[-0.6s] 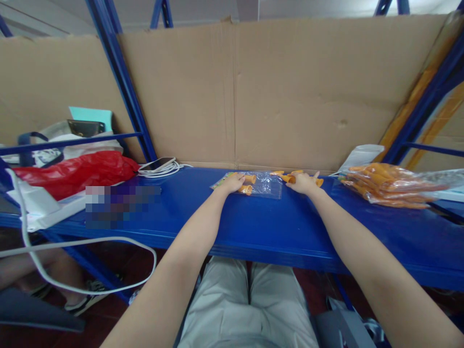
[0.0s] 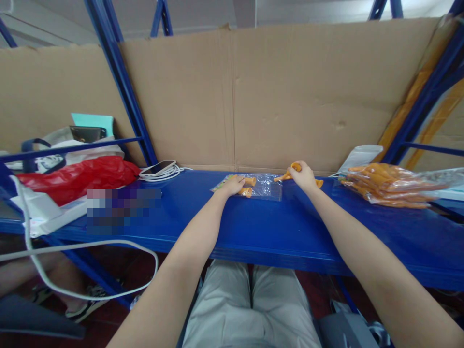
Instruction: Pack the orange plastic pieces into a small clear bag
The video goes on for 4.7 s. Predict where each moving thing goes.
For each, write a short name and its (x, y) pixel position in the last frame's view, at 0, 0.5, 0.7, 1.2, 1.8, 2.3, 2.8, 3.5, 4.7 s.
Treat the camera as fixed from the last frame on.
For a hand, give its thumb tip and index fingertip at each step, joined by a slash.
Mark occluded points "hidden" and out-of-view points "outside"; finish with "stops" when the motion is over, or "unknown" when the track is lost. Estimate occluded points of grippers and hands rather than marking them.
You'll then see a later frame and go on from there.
orange plastic toy horn: (290, 173) (293, 176) (291, 176) (286, 179) (278, 184) (272, 186) (269, 191) (272, 181) (267, 183)
left hand: (243, 179)/(245, 177) (243, 179)/(244, 177) (243, 179)/(245, 177) (243, 179)/(244, 177) (244, 179)/(245, 177) (243, 179)/(245, 177) (245, 179)/(245, 177) (248, 179)/(249, 183) (251, 184)/(252, 181)
right hand: (290, 168)/(290, 164) (292, 166)/(295, 157) (286, 173)/(287, 167) (290, 183)/(286, 183) (288, 185)/(282, 186) (281, 190)/(277, 191) (276, 195)/(276, 199) (276, 184)/(276, 185) (271, 186)/(272, 189)

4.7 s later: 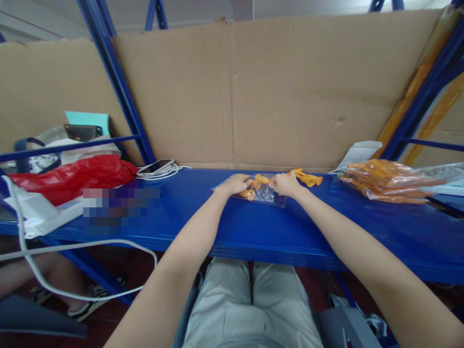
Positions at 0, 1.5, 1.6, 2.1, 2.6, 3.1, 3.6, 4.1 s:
right hand: (271, 183)/(272, 187) (268, 188)/(270, 186) (269, 188)/(270, 186) (266, 190)/(267, 188) (263, 187)/(262, 185) (262, 190)/(260, 188) (259, 190)/(257, 184) unknown

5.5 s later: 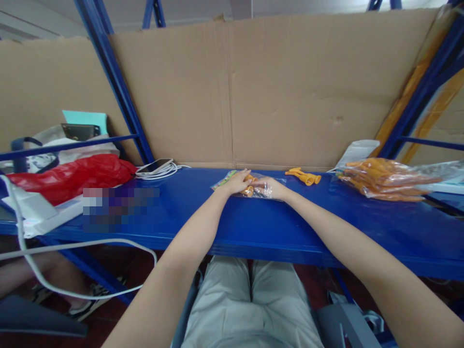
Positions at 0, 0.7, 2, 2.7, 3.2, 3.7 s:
orange plastic toy horn: (300, 176) (300, 176) (288, 176) (288, 182) (288, 187) (277, 181)
left hand: (250, 180)/(250, 171) (247, 180)/(246, 180) (236, 177)/(236, 178) stops
right hand: (252, 188)/(247, 187) (264, 182)/(256, 184) (289, 180)/(289, 178) unknown

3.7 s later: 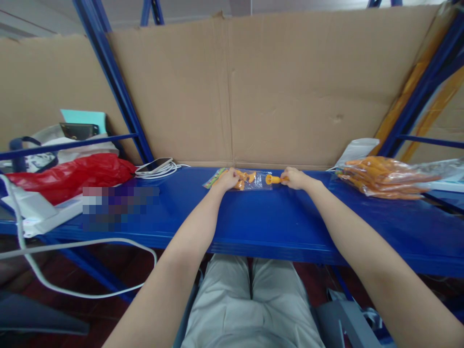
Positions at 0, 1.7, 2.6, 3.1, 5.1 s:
small clear plastic bag: (243, 180) (247, 180) (253, 181) stops
orange plastic toy horn: (277, 180) (258, 177) (255, 177) (254, 176) hidden
right hand: (282, 182)/(279, 181) (265, 181)/(264, 184) (275, 183)/(268, 180) (276, 183)/(275, 186) unknown

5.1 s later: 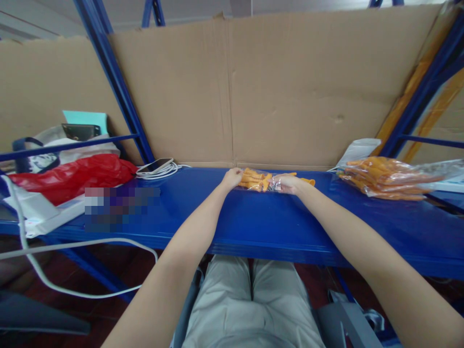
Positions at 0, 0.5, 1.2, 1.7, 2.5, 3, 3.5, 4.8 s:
small clear plastic bag: (256, 181) (255, 180) (251, 178) (246, 176) (248, 176) (250, 177) (250, 177) (255, 179)
orange plastic toy horn: (306, 181) (306, 181) (300, 181) (287, 182) (275, 181) (269, 179) (267, 179) (265, 181)
left hand: (244, 172)/(245, 174) (242, 172)/(246, 171) (238, 175)/(243, 174) (234, 173)/(237, 173) (236, 173)/(240, 175) (237, 170)/(242, 170) unknown

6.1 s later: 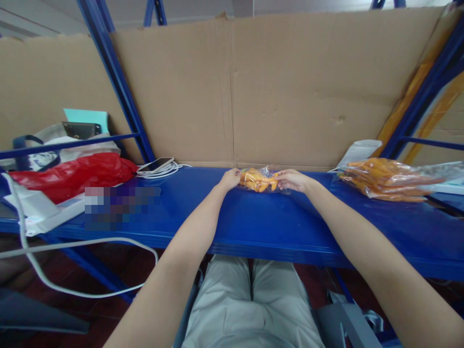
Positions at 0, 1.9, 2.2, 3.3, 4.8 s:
right hand: (271, 180)/(272, 177) (264, 180)/(264, 177) (262, 180)/(264, 179) (260, 179)/(265, 185) (260, 182)/(262, 182)

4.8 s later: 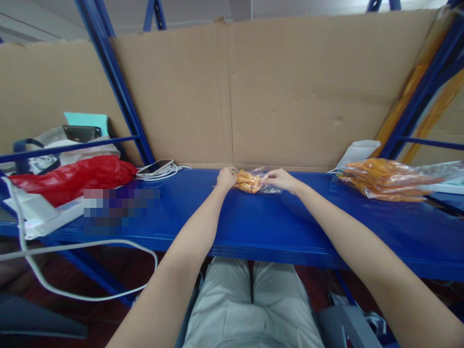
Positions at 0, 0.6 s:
left hand: (233, 174)/(237, 171) (247, 173)/(249, 181)
right hand: (259, 183)/(262, 183) (280, 174)/(278, 175)

